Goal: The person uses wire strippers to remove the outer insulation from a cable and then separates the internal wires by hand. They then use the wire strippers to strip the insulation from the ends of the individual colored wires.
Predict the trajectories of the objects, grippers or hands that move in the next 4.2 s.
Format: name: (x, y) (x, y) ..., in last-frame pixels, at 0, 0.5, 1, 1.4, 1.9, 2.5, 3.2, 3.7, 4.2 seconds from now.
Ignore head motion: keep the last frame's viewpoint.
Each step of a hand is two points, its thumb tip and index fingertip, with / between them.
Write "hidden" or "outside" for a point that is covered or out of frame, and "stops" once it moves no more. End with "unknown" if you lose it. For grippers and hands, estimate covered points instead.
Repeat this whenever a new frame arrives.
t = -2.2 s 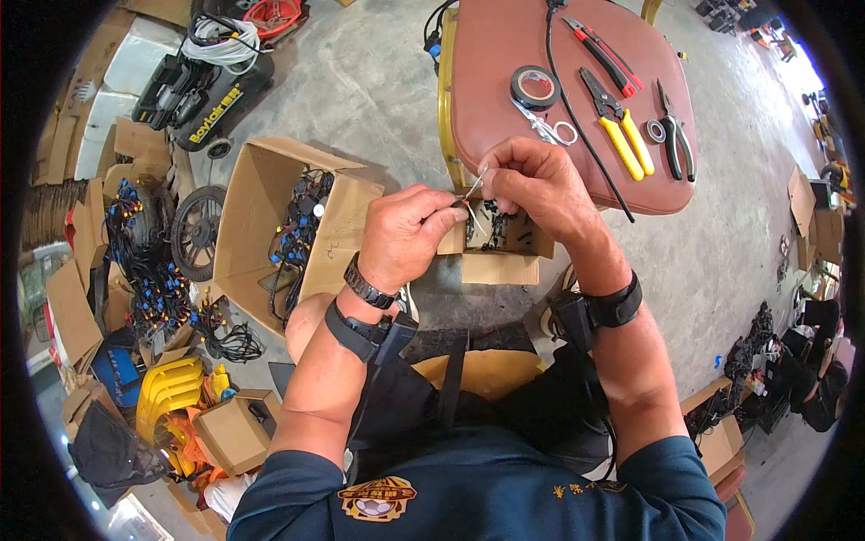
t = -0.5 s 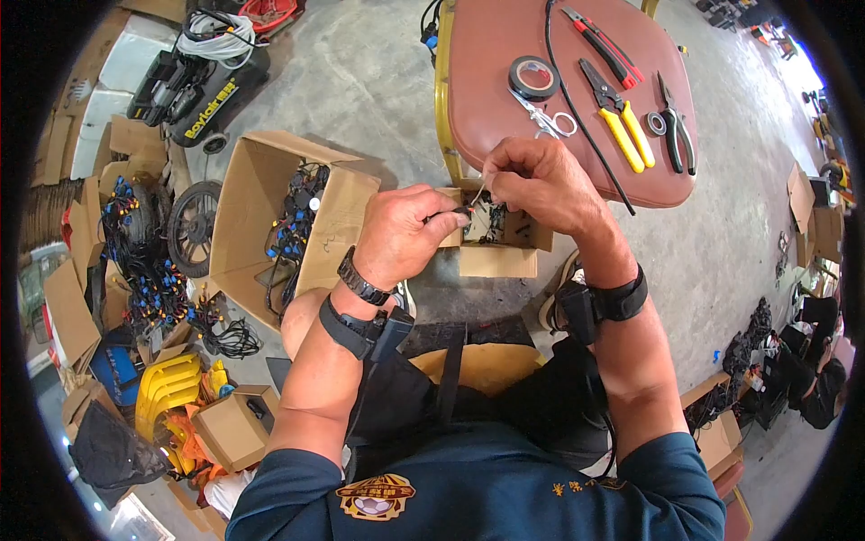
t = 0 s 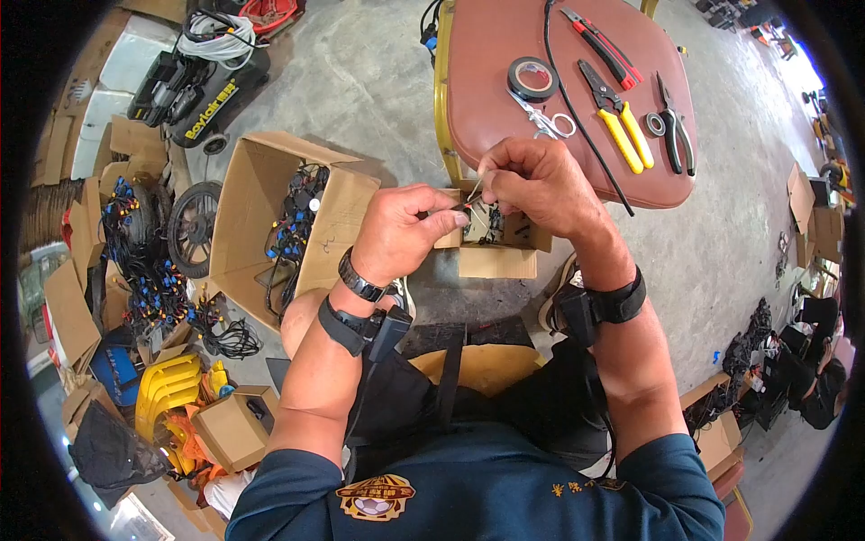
left hand: (459, 221)/(455, 214) (462, 222)/(459, 223) (458, 217)/(458, 224) (458, 209)/(459, 223) (462, 215)/(458, 213) (462, 212)/(456, 206) (460, 208)/(455, 199) (458, 203)/(460, 197) (457, 201)/(462, 197)
right hand: (492, 178)/(484, 181) (490, 176)/(482, 178) (494, 183)/(487, 177) (492, 181)/(485, 177) (483, 173)/(486, 181) (481, 165)/(484, 177) (479, 202)/(471, 202) (496, 167)/(487, 157) (474, 190)/(469, 189)

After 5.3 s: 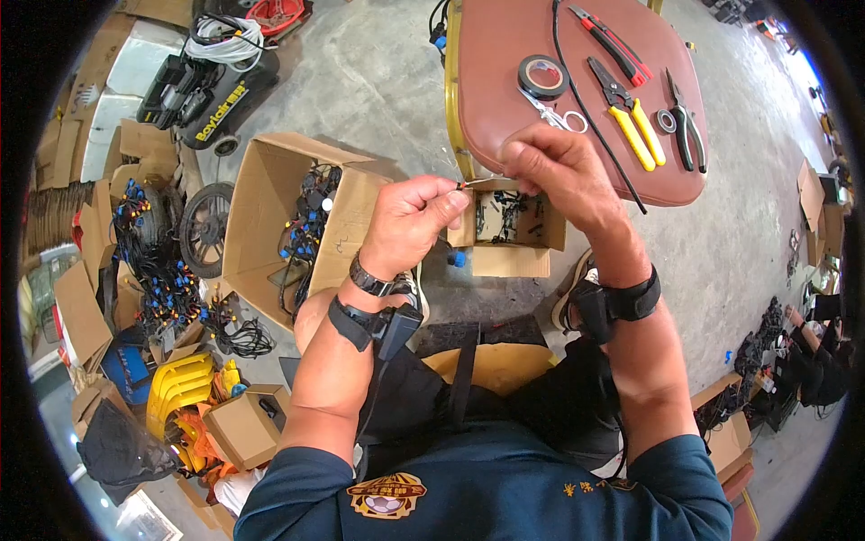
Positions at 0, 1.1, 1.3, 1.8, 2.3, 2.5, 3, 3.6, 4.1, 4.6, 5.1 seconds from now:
short black cable with blue connector and stripped wires: (459, 187) (479, 203) (481, 208) (472, 194) (469, 194) (470, 192) (468, 192) (464, 191) (462, 190) (440, 173) (456, 187)
left hand: (462, 195)/(467, 204) (478, 212)/(480, 208) (480, 220)/(481, 219) (475, 206)/(476, 197) (471, 203)/(475, 196) (471, 201)/(476, 198) (465, 198)/(472, 201) (466, 202)/(468, 196) (466, 203)/(464, 196) (443, 179)/(445, 173) (464, 198)/(460, 189)
right hand: (508, 159)/(503, 160) (495, 180)/(487, 178) (496, 179)/(488, 177) (504, 167)/(499, 168) (512, 180)/(505, 177) (515, 182)/(508, 179) (510, 187)/(505, 180) (505, 188)/(505, 178) (504, 183)/(504, 176) (507, 164)/(508, 159) (489, 175)/(485, 174)

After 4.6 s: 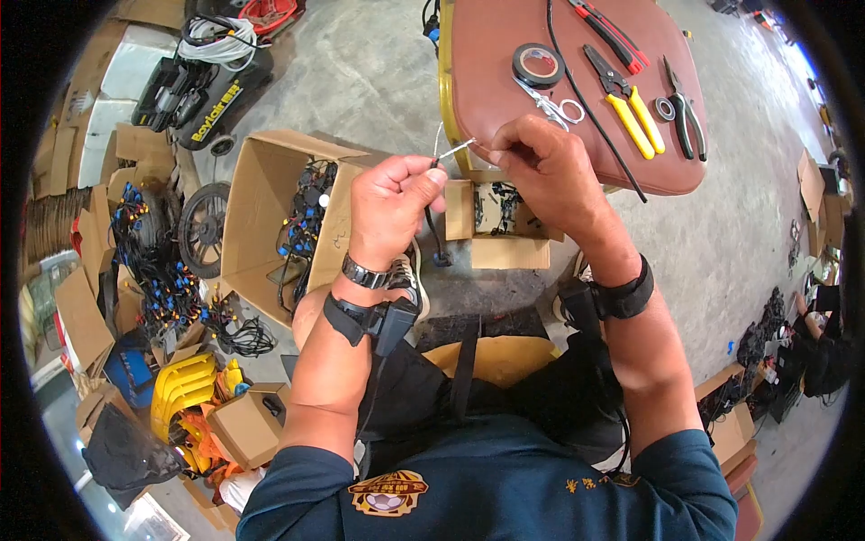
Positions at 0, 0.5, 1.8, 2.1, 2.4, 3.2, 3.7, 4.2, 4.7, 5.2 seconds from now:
short black cable with blue connector and stripped wires: (434, 165) (451, 178) (459, 179) (458, 181) (459, 182) (463, 195) (459, 187) (446, 167) (427, 161) (437, 164)
left hand: (437, 171)/(439, 165) (459, 189)/(455, 180) (460, 186)/(470, 189) (457, 187)/(469, 192) (455, 189)/(468, 196) (463, 203)/(468, 209) (462, 199)/(464, 195) (451, 174)/(454, 172) (430, 164)/(440, 166) (440, 169)/(447, 165)
right hand: (502, 153)/(503, 149) (484, 165)/(480, 165) (488, 166)/(483, 162) (489, 171)/(482, 165) (490, 173)/(483, 167) (502, 186)/(493, 182) (504, 177)/(494, 175) (497, 178)/(488, 167) (503, 162)/(499, 151) (473, 180)/(472, 171)

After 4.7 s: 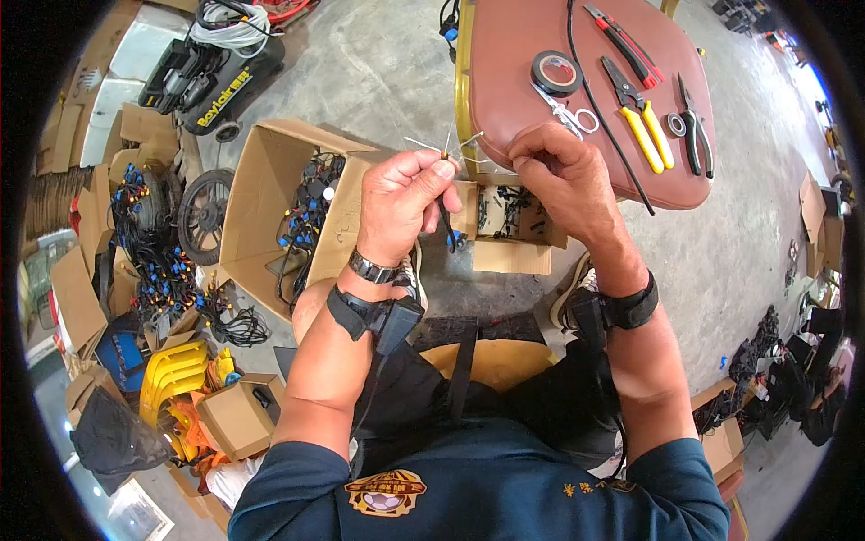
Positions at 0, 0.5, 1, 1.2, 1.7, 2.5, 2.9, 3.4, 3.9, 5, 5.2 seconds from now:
short black cable with blue connector and stripped wires: (443, 160) (453, 164) (471, 177) (457, 166) (469, 180) (462, 169) (462, 170) (472, 180) (466, 171) stops
left hand: (447, 163)/(455, 166) (456, 169)/(463, 165) (469, 183)/(476, 181) (456, 172)/(463, 170) (468, 181)/(472, 176) (464, 174)/(466, 168) (464, 174)/(470, 171) (472, 184)/(478, 182) (469, 179)/(470, 170) (471, 178)/(472, 169) (475, 183)/(476, 174)
right hand: (519, 167)/(515, 155) (488, 182)/(488, 173) (505, 164)/(502, 158) (494, 180)/(492, 176) (508, 173)/(504, 164) (498, 181)/(496, 172) (492, 186)/(495, 177) (497, 167)/(495, 161) (487, 181)/(484, 176) (492, 180)/(490, 180) (504, 170)/(500, 165)

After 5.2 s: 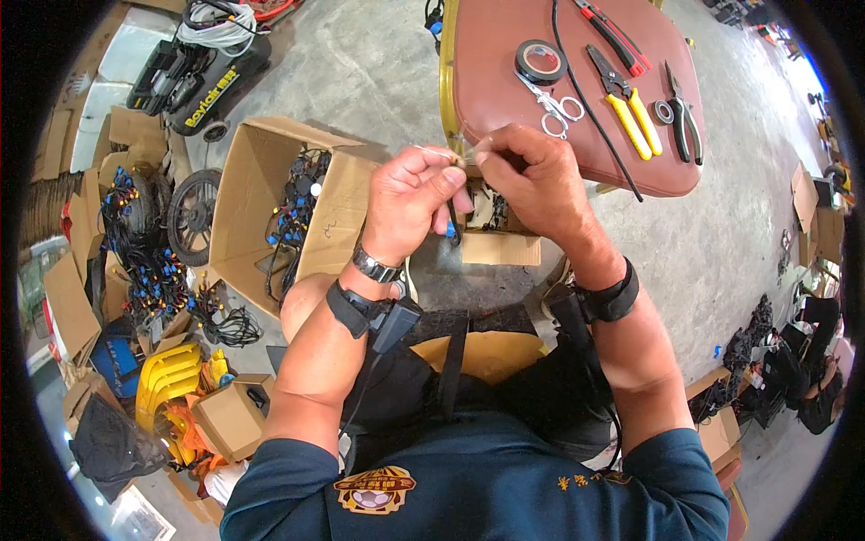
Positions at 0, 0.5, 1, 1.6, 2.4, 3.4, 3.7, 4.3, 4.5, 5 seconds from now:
short black cable with blue connector and stripped wires: (456, 162) (448, 157) (450, 161) (449, 162) (445, 158) (445, 158) (449, 162) (445, 160) (447, 162) (437, 154)
left hand: (458, 172)/(460, 163) (450, 164)/(451, 157) (454, 170)/(456, 161) (452, 167)/(453, 157) (450, 166)/(451, 156) (451, 165)/(449, 156) (455, 171)/(451, 157) (453, 170)/(450, 156) (452, 168)/(449, 155) (445, 161)/(442, 150)
right hand: (488, 158)/(484, 154) (476, 168)/(471, 165) (482, 159)/(479, 152) (471, 173)/(471, 174) (482, 162)/(479, 160) (479, 167)/(476, 166) (470, 174)/(468, 175) (487, 158)/(483, 156) (470, 181)/(466, 182) (499, 211)/(497, 207)

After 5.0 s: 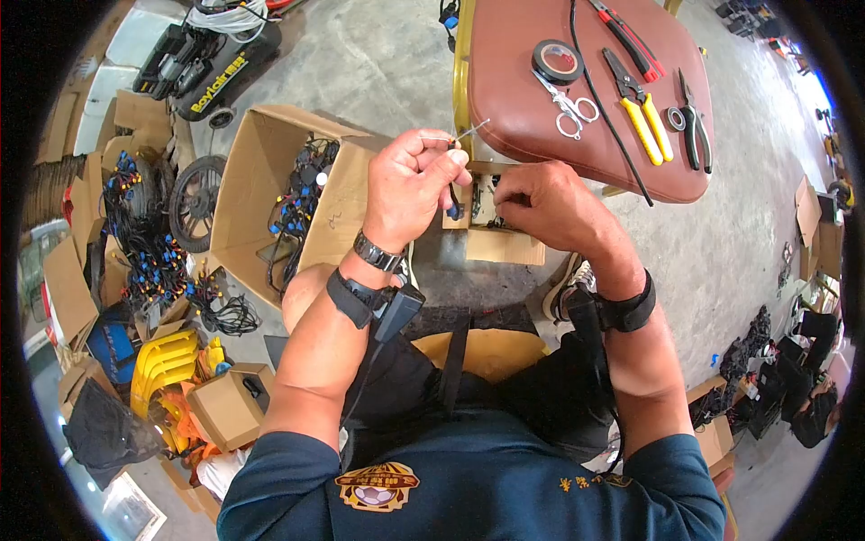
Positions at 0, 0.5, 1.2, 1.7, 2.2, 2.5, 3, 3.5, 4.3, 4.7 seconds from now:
short black cable with blue connector and stripped wires: (451, 147) (461, 158) (476, 181) (490, 184) (487, 186) (479, 170) (471, 172) (487, 185) (484, 187) (481, 177)
left hand: (460, 154)/(456, 143) (470, 168)/(463, 158) (481, 187)/(479, 177) (482, 190)/(482, 181) (478, 192)/(476, 183) (478, 182)/(477, 176) (481, 186)/(472, 177) (482, 195)/(483, 188) (485, 198)/(477, 195) (482, 189)/(477, 186)
right hand: (510, 208)/(509, 204) (505, 202)/(507, 197) (506, 166)/(501, 168) (510, 172)/(509, 176) (511, 179)/(510, 171) (508, 168)/(508, 159) (507, 158)/(504, 155) (518, 157)/(513, 159) (519, 168)/(509, 145) (502, 179)/(491, 158)

